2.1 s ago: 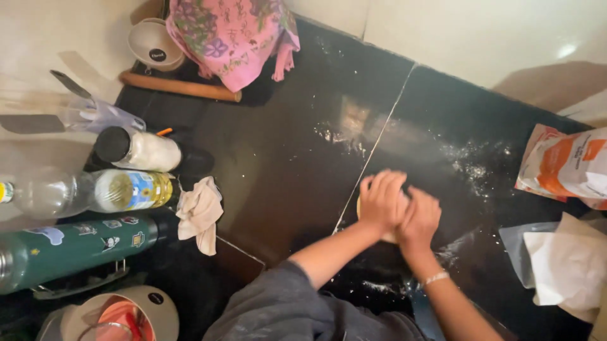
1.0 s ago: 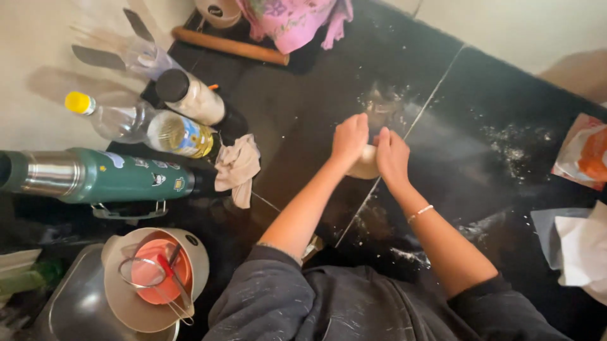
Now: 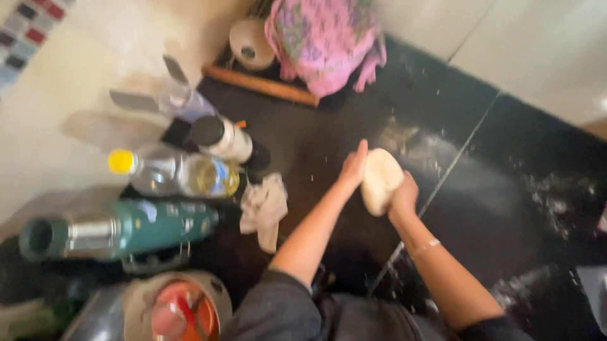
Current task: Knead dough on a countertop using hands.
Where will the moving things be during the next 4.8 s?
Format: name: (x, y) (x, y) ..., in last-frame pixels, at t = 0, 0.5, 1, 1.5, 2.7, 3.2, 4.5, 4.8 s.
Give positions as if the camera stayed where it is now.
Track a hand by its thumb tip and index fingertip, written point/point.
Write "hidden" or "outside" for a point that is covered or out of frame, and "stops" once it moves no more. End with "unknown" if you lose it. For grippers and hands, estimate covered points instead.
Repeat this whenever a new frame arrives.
pale ball of dough: (381, 181) (379, 187) (377, 194) (376, 195) (369, 189) (377, 207) (365, 207) (370, 191)
left hand: (369, 140)/(377, 163) (367, 181)/(372, 175) (366, 161)/(361, 140) (376, 150)/(366, 164) (365, 150)/(361, 168) (390, 193)/(383, 180) (381, 197)/(374, 178) (384, 164)/(372, 161)
right hand: (404, 170)/(395, 167) (381, 187)/(374, 177) (385, 162)/(386, 156) (403, 170)/(407, 182) (393, 182)/(388, 177) (408, 197)/(399, 187) (402, 224)/(396, 227) (386, 223)/(397, 201)

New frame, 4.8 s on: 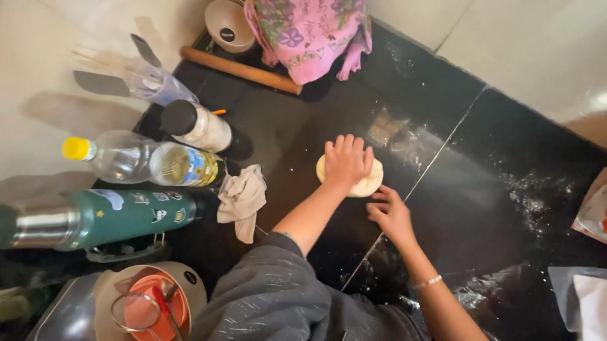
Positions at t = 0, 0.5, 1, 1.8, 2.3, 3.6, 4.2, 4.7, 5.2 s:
pale ball of dough: (355, 176) (342, 191) (332, 197) (339, 196) (337, 211) (359, 191) (349, 197) (359, 211) (361, 188)
left hand: (369, 149)/(358, 146) (347, 141)/(345, 145) (351, 202)/(351, 176) (347, 137)/(348, 163) (353, 199)/(344, 197) (380, 201)/(367, 165) (329, 155)/(329, 170) (375, 221)/(367, 190) (337, 154)/(347, 165)
right hand: (371, 209)/(382, 187) (359, 190)/(352, 169) (351, 239)/(348, 201) (358, 199)/(352, 183) (354, 221)/(354, 224) (397, 217)/(397, 199) (354, 189)/(349, 168) (370, 241)/(363, 235) (382, 195)/(387, 188)

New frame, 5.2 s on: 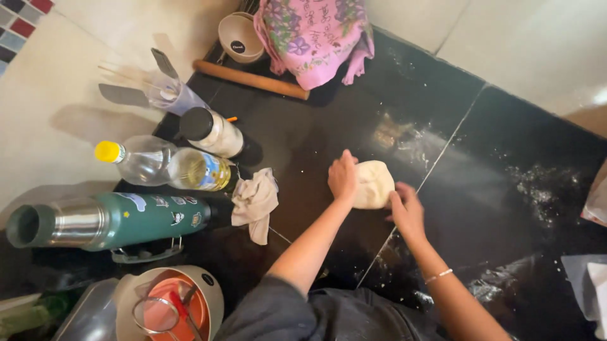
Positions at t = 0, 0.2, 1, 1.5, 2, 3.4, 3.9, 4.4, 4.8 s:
pale ball of dough: (371, 185) (362, 183) (360, 181) (352, 192) (354, 177) (359, 194) (357, 156) (362, 160) (361, 180)
left hand: (347, 153)/(356, 164) (343, 160)/(346, 173) (351, 174)/(351, 163) (335, 218)/(342, 195) (343, 218)/(347, 180) (356, 215)/(361, 197) (363, 161)/(360, 164) (342, 149)/(334, 149) (354, 162)/(361, 160)
right hand: (392, 191)/(396, 185) (374, 179)/(378, 161) (371, 184)/(376, 171) (368, 227)/(359, 204) (370, 207)/(361, 183) (367, 220)/(365, 205) (367, 171)/(366, 170) (381, 168)/(392, 146) (373, 199)/(377, 153)

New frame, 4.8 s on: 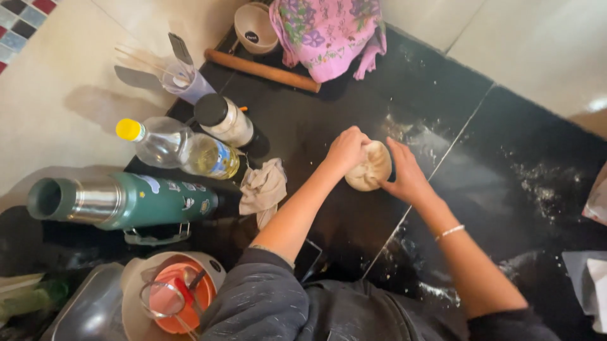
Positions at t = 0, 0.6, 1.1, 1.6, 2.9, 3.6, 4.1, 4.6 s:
pale ball of dough: (369, 166) (364, 172) (377, 141) (369, 156) (379, 138) (376, 168) (371, 166) (374, 134)
left hand: (363, 148)/(370, 147) (362, 183)/(361, 190) (372, 130)/(367, 128) (365, 146)/(369, 132) (379, 143)/(376, 142) (367, 160)/(372, 151) (372, 180)/(371, 181) (365, 122)/(366, 125)
right hand: (380, 185)/(387, 138) (371, 192)/(367, 188) (381, 141)/(378, 132) (382, 175)/(390, 137) (391, 138)/(386, 135) (391, 189)/(379, 146) (377, 186)/(377, 187) (375, 136)/(374, 127)

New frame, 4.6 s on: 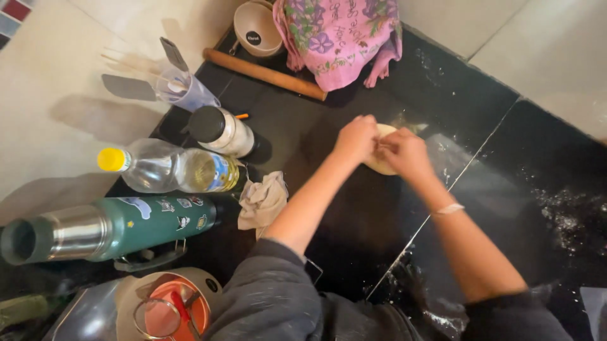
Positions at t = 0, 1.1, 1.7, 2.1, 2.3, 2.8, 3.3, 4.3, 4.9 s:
pale ball of dough: (382, 150) (373, 195) (377, 154) (379, 158) (372, 182) (371, 211) (374, 223) (383, 231) (394, 208)
left hand: (373, 135)/(374, 138) (370, 210)/(369, 217) (377, 137)/(370, 139) (369, 158)/(359, 146) (359, 191)/(360, 186) (348, 199)/(345, 192) (360, 209)/(354, 201) (358, 179)/(390, 204) (344, 186)/(369, 189)
right hand: (383, 152)/(383, 143) (381, 216)/(379, 216) (380, 146)/(381, 146) (402, 147)/(401, 140) (374, 175)/(375, 178) (392, 210)/(387, 218) (389, 216)/(391, 202) (413, 207)/(381, 196) (429, 190)/(419, 198)

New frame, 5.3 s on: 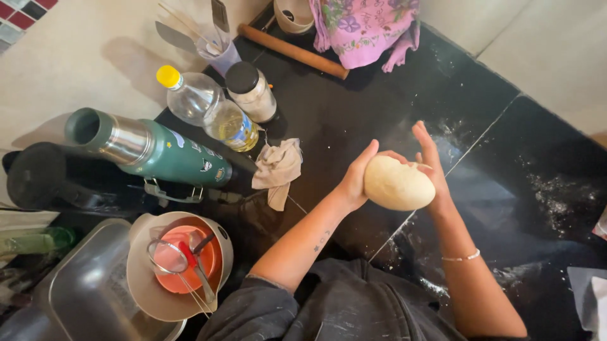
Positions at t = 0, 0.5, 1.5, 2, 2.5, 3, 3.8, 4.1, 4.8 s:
pale ball of dough: (398, 184) (393, 189) (386, 193) (386, 191) (391, 183) (396, 193) (387, 182) (382, 200) (380, 204)
left hand: (372, 139)/(408, 159) (403, 152)/(407, 164) (377, 147)/(388, 163) (344, 130)/(373, 144) (362, 135)/(404, 147) (390, 151)/(399, 173) (377, 156)/(380, 166) (380, 179)/(377, 191) (376, 172)/(371, 159)
right hand: (418, 163)/(412, 127) (423, 155)/(386, 157) (426, 146)/(406, 139) (430, 158)/(396, 164) (425, 168)/(414, 176) (433, 149)/(413, 135) (390, 172)/(397, 162) (387, 186)/(382, 184) (384, 171)/(389, 186)

